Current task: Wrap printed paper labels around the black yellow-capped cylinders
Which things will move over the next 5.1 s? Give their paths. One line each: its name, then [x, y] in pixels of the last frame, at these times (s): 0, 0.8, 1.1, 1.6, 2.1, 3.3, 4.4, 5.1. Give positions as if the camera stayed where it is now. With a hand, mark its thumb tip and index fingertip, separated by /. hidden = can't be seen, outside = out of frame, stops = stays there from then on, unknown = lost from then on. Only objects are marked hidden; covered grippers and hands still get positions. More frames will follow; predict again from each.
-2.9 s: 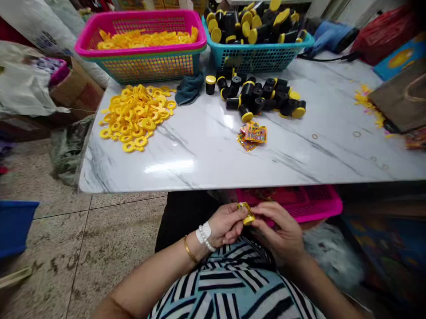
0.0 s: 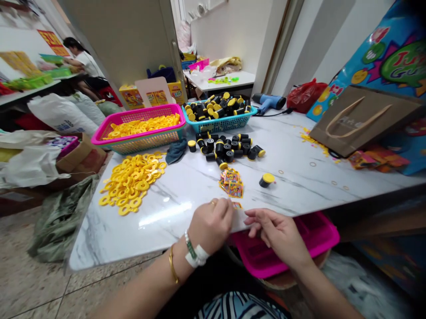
black yellow-capped cylinder: [267, 180] [267, 180] [267, 180] [267, 180] [267, 180] [261, 232] [248, 223] [246, 227]
printed paper label: [236, 206] [238, 230] [239, 231] [239, 233] [230, 235] [240, 227] [227, 223] [228, 224]
left hand: [229, 210]/[231, 204] [230, 232]/[230, 231] [234, 237]/[233, 237] [233, 240]/[230, 238] [232, 246]/[231, 245] [235, 230]/[237, 232] [224, 220]/[222, 224] [222, 217]/[222, 223]
right hand: [255, 210]/[246, 217] [242, 229]/[247, 247] [242, 233]/[249, 250] [241, 236]/[242, 247] [236, 238]/[235, 249] [244, 228]/[242, 235] [252, 228]/[247, 214] [254, 234]/[248, 219]

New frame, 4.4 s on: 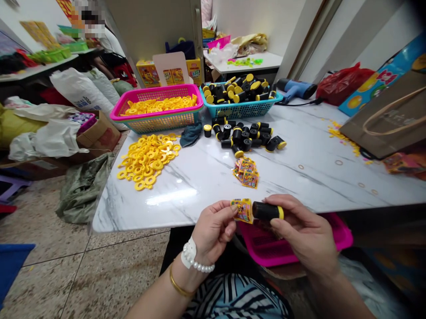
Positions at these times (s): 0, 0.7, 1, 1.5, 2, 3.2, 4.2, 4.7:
black yellow-capped cylinder: [267, 212] [264, 215] [266, 212] [259, 216] [254, 226] [251, 221] [265, 241] [277, 250]
printed paper label: [242, 210] [243, 211] [246, 210] [245, 213] [240, 222] [246, 219] [262, 240] [275, 244]
left hand: [241, 207]/[236, 210] [238, 203]/[237, 210] [242, 203]/[238, 207] [240, 206]/[241, 214] [256, 237]/[251, 218] [255, 218]/[253, 222] [261, 229]/[258, 238] [275, 233]/[276, 248]
right hand: [269, 218]/[266, 204] [270, 224]/[266, 208] [272, 217]/[266, 202] [261, 225]/[258, 208] [256, 237]/[253, 214] [259, 236]/[258, 212] [274, 252]/[267, 228] [282, 259]/[283, 254]

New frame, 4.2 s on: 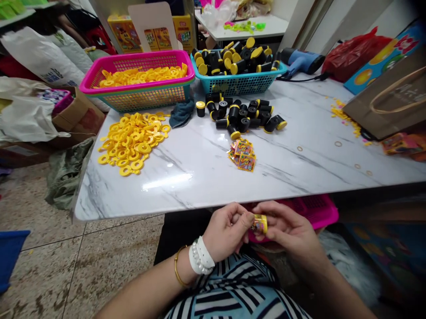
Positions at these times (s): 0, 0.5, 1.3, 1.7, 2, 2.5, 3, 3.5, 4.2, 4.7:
black yellow-capped cylinder: [258, 224] [270, 232] hidden hidden hidden hidden hidden hidden hidden hidden
printed paper label: [256, 223] [268, 226] hidden hidden hidden hidden hidden hidden hidden hidden
pile of printed paper labels: [242, 155] [242, 155] [242, 155] [242, 155] [240, 155] [239, 157] [241, 163] [245, 169] [246, 172] [246, 172]
left hand: [255, 212]/[251, 221] [269, 215]/[268, 229] [267, 208]/[259, 212] [221, 157]/[222, 162] [229, 147]/[228, 144] [220, 153]/[229, 146] [225, 152]/[233, 150] [227, 154]/[234, 152] unknown
right hand: [267, 234]/[260, 211] [274, 240]/[276, 236] [295, 202]/[289, 195] [287, 114]/[287, 111] [247, 150]/[248, 133] [248, 170]/[244, 151] [244, 158]/[242, 140] [250, 200]/[243, 181] [292, 134]/[302, 116] [277, 129]/[278, 119]

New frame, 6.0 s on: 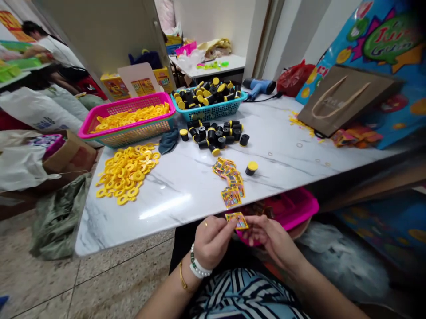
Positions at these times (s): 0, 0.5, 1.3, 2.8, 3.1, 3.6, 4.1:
black yellow-capped cylinder: [252, 168] [252, 168] [252, 168] [235, 234] [231, 243] [233, 241] [241, 250]
printed paper label: [236, 221] [232, 238] [220, 238] [226, 235] [223, 243] [229, 241] [238, 248]
left hand: [229, 226]/[238, 219] [222, 252]/[228, 248] [218, 240]/[218, 237] [219, 228]/[222, 230] [229, 247]/[229, 238] [239, 249]/[238, 232] [236, 237]/[240, 244]
right hand: [256, 216]/[241, 225] [234, 229]/[237, 244] [225, 239]/[223, 245] [235, 246]/[232, 229] [239, 251]/[230, 234] [245, 247]/[239, 235] [245, 250]/[241, 242]

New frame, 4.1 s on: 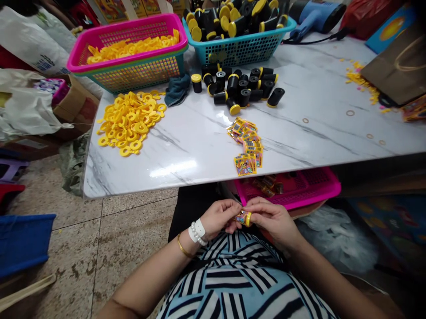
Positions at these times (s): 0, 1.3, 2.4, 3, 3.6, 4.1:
black yellow-capped cylinder: [276, 97] [275, 92] [276, 132] [276, 132] [276, 132] [282, 136]
printed paper label: hidden [238, 167] [250, 198] [244, 198] [232, 198] [222, 182]
left hand: [241, 206]/[243, 213] [241, 175]/[244, 166] [233, 202]/[238, 204] [239, 201]/[236, 203] [235, 201]/[231, 202] [218, 176]/[221, 184]
right hand: [248, 219]/[245, 211] [269, 101]/[274, 86] [256, 194]/[257, 209] [247, 199]/[249, 212] [237, 205]/[238, 215] [276, 140]/[279, 127]

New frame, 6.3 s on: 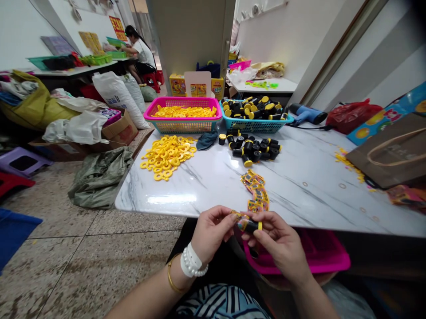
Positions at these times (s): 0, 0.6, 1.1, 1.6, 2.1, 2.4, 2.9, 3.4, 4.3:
black yellow-capped cylinder: [251, 227] [243, 235] [246, 240] [257, 257] [261, 253] hidden hidden hidden hidden
printed paper label: [242, 222] [239, 233] [241, 240] [250, 254] [258, 251] hidden hidden hidden hidden
printed paper label: hidden hidden hidden hidden hidden hidden [257, 224] [251, 247] [246, 237]
left hand: [238, 214]/[235, 219] [255, 253]/[250, 235] [251, 251]/[251, 237] [253, 244]/[249, 255] [260, 246]/[265, 250] [270, 256]/[266, 256] [247, 222]/[246, 231] [250, 231]/[247, 229] [240, 241]/[241, 239]
right hand: [257, 230]/[256, 222] [252, 246]/[248, 232] [250, 253]/[251, 238] [259, 263]/[257, 253] [270, 264]/[269, 261] [295, 235]/[292, 228] [268, 231]/[260, 219] [256, 239]/[253, 254] [252, 242]/[248, 251]

